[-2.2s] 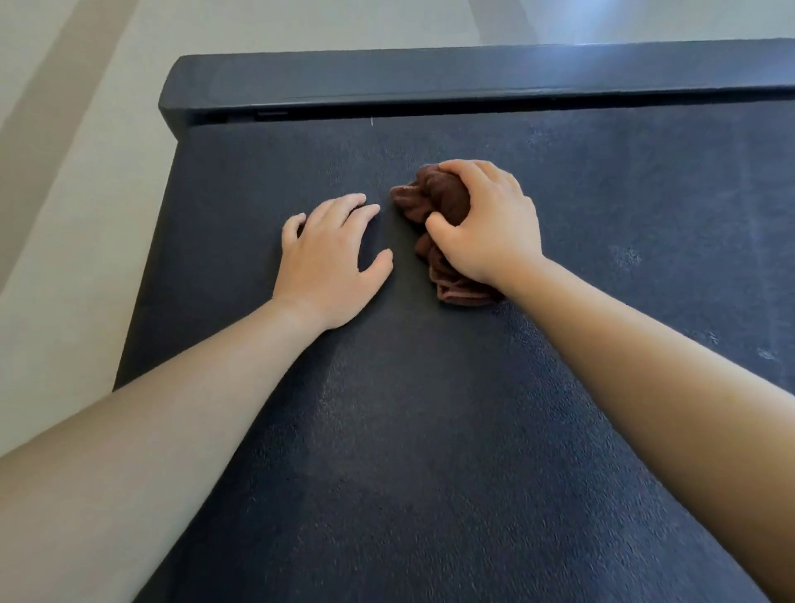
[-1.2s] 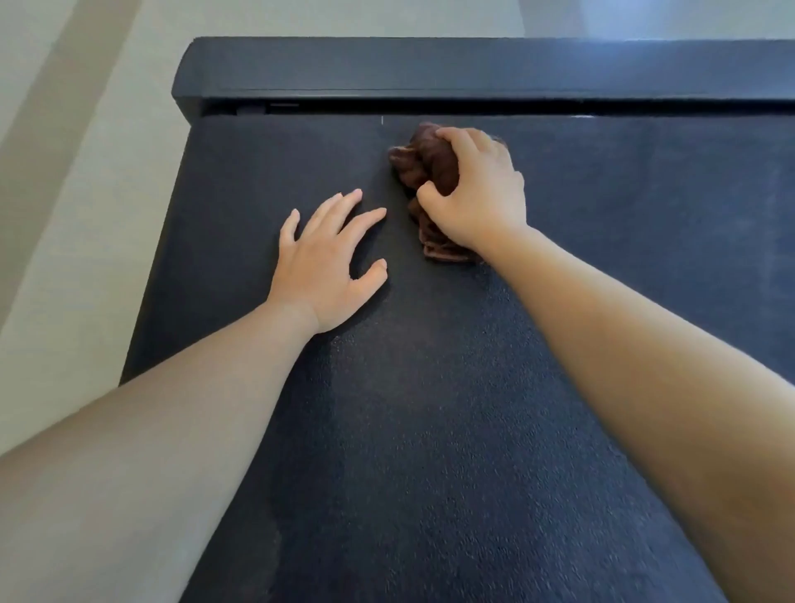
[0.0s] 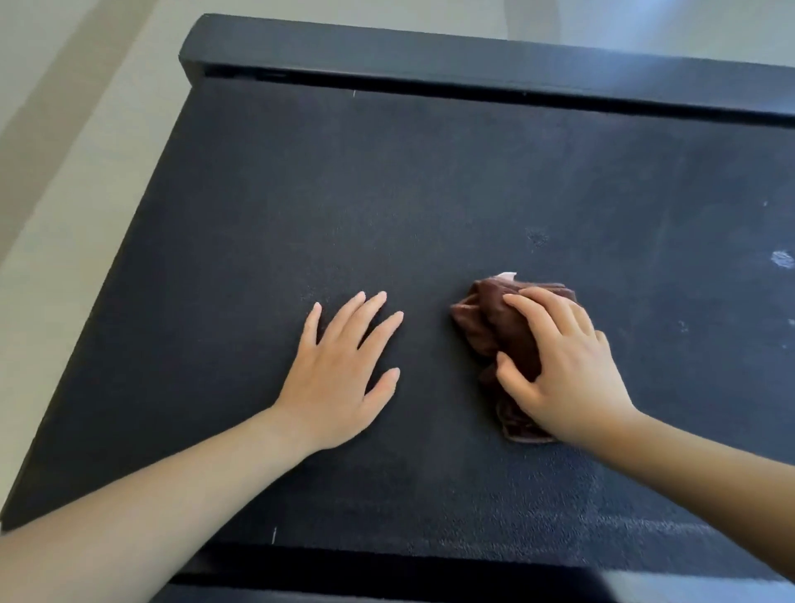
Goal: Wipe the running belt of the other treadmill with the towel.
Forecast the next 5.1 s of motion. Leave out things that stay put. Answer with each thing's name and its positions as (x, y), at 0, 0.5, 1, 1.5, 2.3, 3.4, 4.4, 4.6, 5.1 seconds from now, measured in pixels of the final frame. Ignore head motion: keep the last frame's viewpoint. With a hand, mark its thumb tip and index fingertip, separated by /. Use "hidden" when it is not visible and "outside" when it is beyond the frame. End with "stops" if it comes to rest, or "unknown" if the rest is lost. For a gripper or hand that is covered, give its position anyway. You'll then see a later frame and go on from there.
brown towel: (515, 352) (517, 349) (516, 305) (494, 416) (545, 270) (470, 135) (551, 274) (553, 273) (558, 268)
left hand: (394, 365)/(397, 315) (395, 366)/(397, 314) (405, 367)/(404, 314) (407, 367)/(410, 311) (457, 264)/(476, 227) (457, 263)/(476, 222) (456, 265)/(473, 229) (454, 265)/(473, 227) (513, 346)/(489, 292)
right hand: (499, 352)/(509, 295) (495, 346)/(508, 291) (490, 295)/(511, 250) (467, 426)/(484, 365) (535, 248)/(551, 211) (458, 115)/(467, 85) (539, 264)/(561, 223) (537, 260)/(559, 220) (540, 255)/(548, 211)

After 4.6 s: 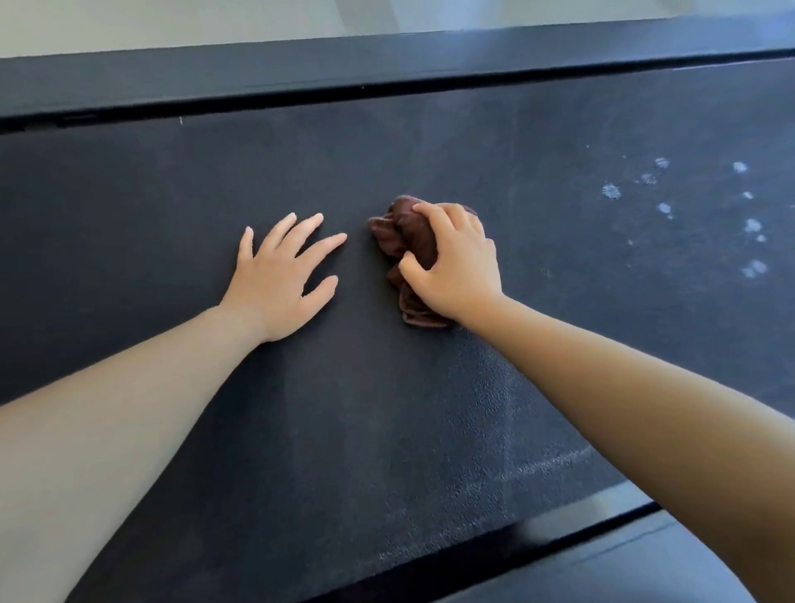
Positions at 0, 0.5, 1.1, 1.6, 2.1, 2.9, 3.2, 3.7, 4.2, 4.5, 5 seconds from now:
brown towel: (424, 259) (429, 252) (577, 399) (498, 429) (499, 411) (578, 298) (541, 243) (536, 260) (505, 241) (450, 175) (403, 126)
left hand: (331, 276)/(340, 234) (402, 341)/(369, 294) (473, 448)/(450, 384) (401, 510)/(393, 440) (402, 505)/(397, 436) (463, 275)/(457, 244) (465, 277)/(459, 243) (462, 276)/(458, 241) (421, 226)/(413, 193) (376, 163)/(358, 137) (376, 160)/(363, 131)
right hand: (404, 251)/(415, 208) (406, 246)/(403, 201) (565, 410)/(537, 347) (481, 430)/(452, 371) (480, 413)/(456, 358) (565, 282)/(557, 240) (529, 221)/(534, 187) (524, 240)/(529, 202) (491, 221)/(491, 185) (435, 152)/(440, 121) (383, 105)/(386, 76)

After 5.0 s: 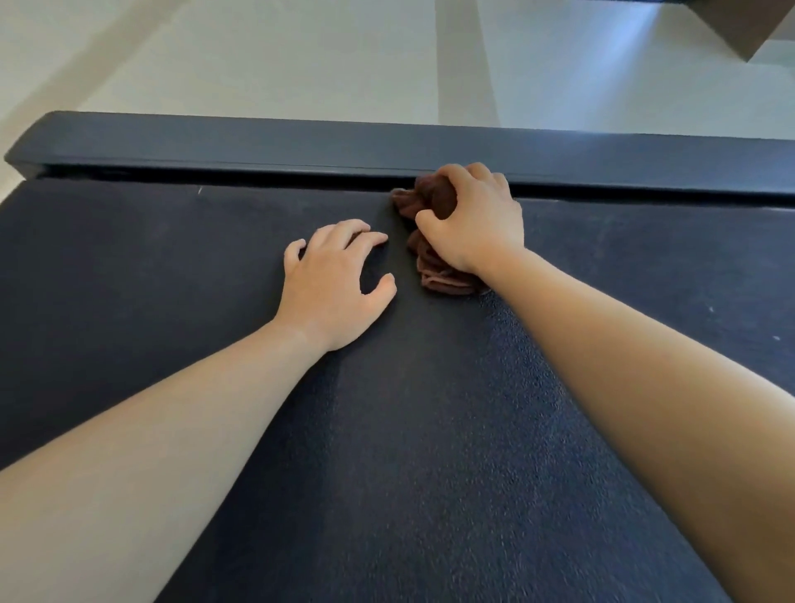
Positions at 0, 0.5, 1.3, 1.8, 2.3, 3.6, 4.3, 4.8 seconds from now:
brown towel: (443, 233) (473, 264) (546, 261) (609, 347) (579, 231) outside outside outside
left hand: (391, 273)/(387, 234) (391, 273)/(387, 236) (488, 317)/(463, 269) (490, 318)/(490, 282) (532, 286)/(525, 253) outside outside outside
right hand: (420, 208)/(436, 173) (453, 243)/(470, 205) (534, 241)/(543, 202) (597, 319)/(614, 273) (566, 206)/(574, 176) outside outside outside

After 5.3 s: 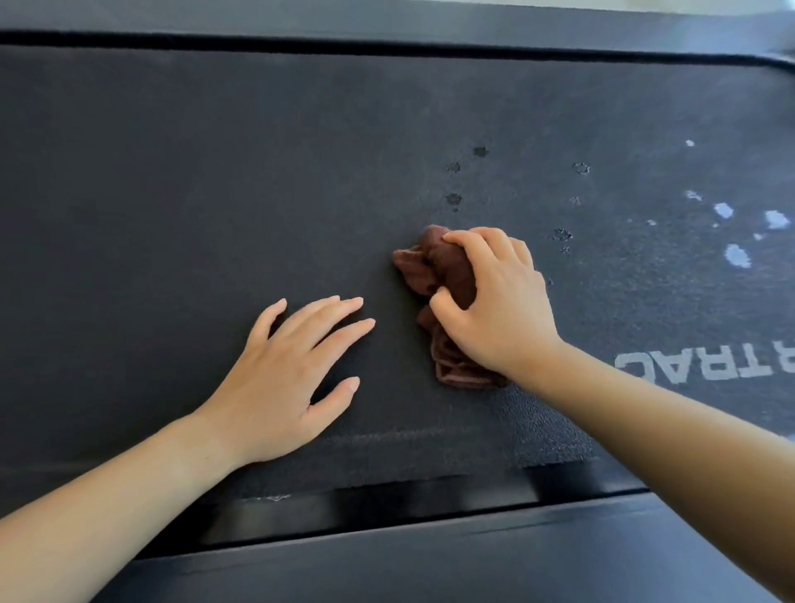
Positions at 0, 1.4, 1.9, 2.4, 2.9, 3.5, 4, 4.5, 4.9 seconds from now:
brown towel: (456, 303) (449, 145) (441, 122) (412, 88) (470, 180) (563, 254) (548, 293) (566, 242) (557, 166)
left hand: (355, 379)/(369, 325) (382, 136)/(372, 104) (382, 135)/(371, 100) (381, 137)/(372, 102) (382, 138)/(372, 104) (436, 242)/(442, 207) (456, 284)/(444, 225) (493, 228)/(501, 185) (499, 143)/(486, 111)
right hand: (435, 287)/(443, 237) (437, 123)/(450, 95) (428, 100)/(438, 73) (396, 66)/(404, 43) (460, 166)/(466, 128) (556, 224)/(578, 199) (539, 265)/(553, 226) (558, 211)/(573, 183) (550, 138)/(564, 113)

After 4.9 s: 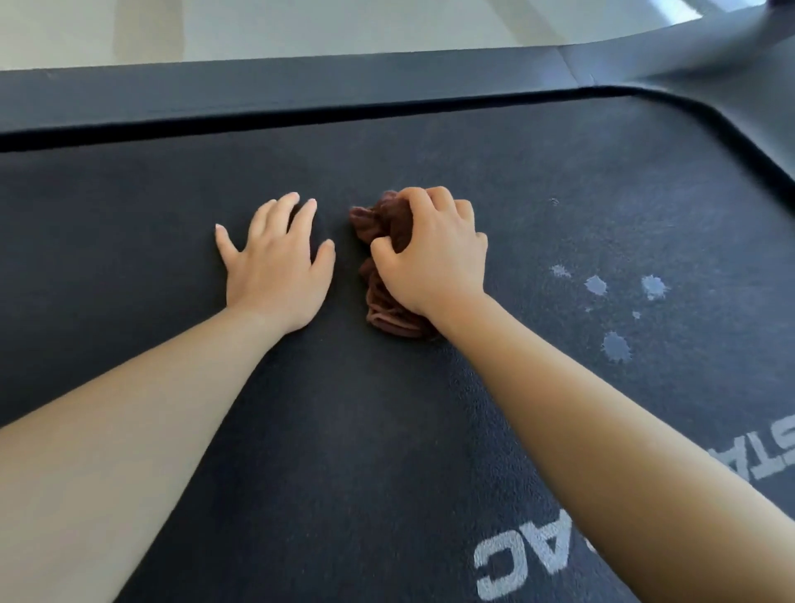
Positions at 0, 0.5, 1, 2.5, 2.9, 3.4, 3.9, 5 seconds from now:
brown towel: (399, 261) (398, 236) (415, 265) (456, 286) (485, 322) (469, 221) (416, 160) (592, 394)
left hand: (327, 240)/(310, 198) (321, 241)/(307, 201) (321, 239)/(306, 201) (323, 240)/(298, 198) (324, 241)/(305, 204) (378, 202)/(361, 171) (380, 200)/(362, 171) (470, 392)/(453, 333)
right hand: (380, 234)/(398, 197) (378, 215)/(390, 179) (390, 246)/(409, 199) (439, 280)/(452, 230) (467, 305)/(484, 258) (452, 200)/(456, 160) (400, 141)/(401, 107) (577, 391)/(573, 328)

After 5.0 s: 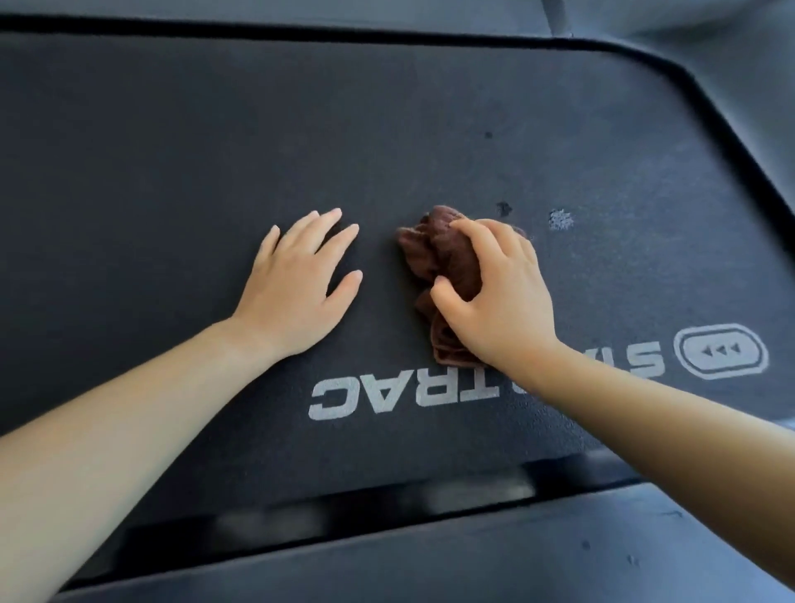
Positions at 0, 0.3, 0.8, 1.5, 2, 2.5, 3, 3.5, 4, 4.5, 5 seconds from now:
brown towel: (457, 283) (449, 365) (492, 326) (510, 167) (475, 92) (481, 99) (575, 230) (578, 227) (552, 116) (549, 100) (600, 98)
left hand: (354, 270)/(352, 222) (341, 343)/(340, 283) (413, 302)/(410, 247) (432, 119)/(415, 87) (428, 96)/(412, 65) (430, 99)/(416, 68) (514, 220)/(508, 175) (516, 211)/(514, 169) (504, 107)/(492, 76) (506, 106)/(494, 76) (565, 105)/(560, 79)
right hand: (440, 275)/(452, 224) (428, 356)/(435, 299) (485, 310)/(486, 257) (504, 142)/(513, 110) (464, 68)/(472, 36) (473, 82)/(480, 47) (567, 215)/(580, 180) (569, 210)/(585, 176) (547, 93)/(557, 65) (547, 79)/(559, 49) (602, 71)/(617, 52)

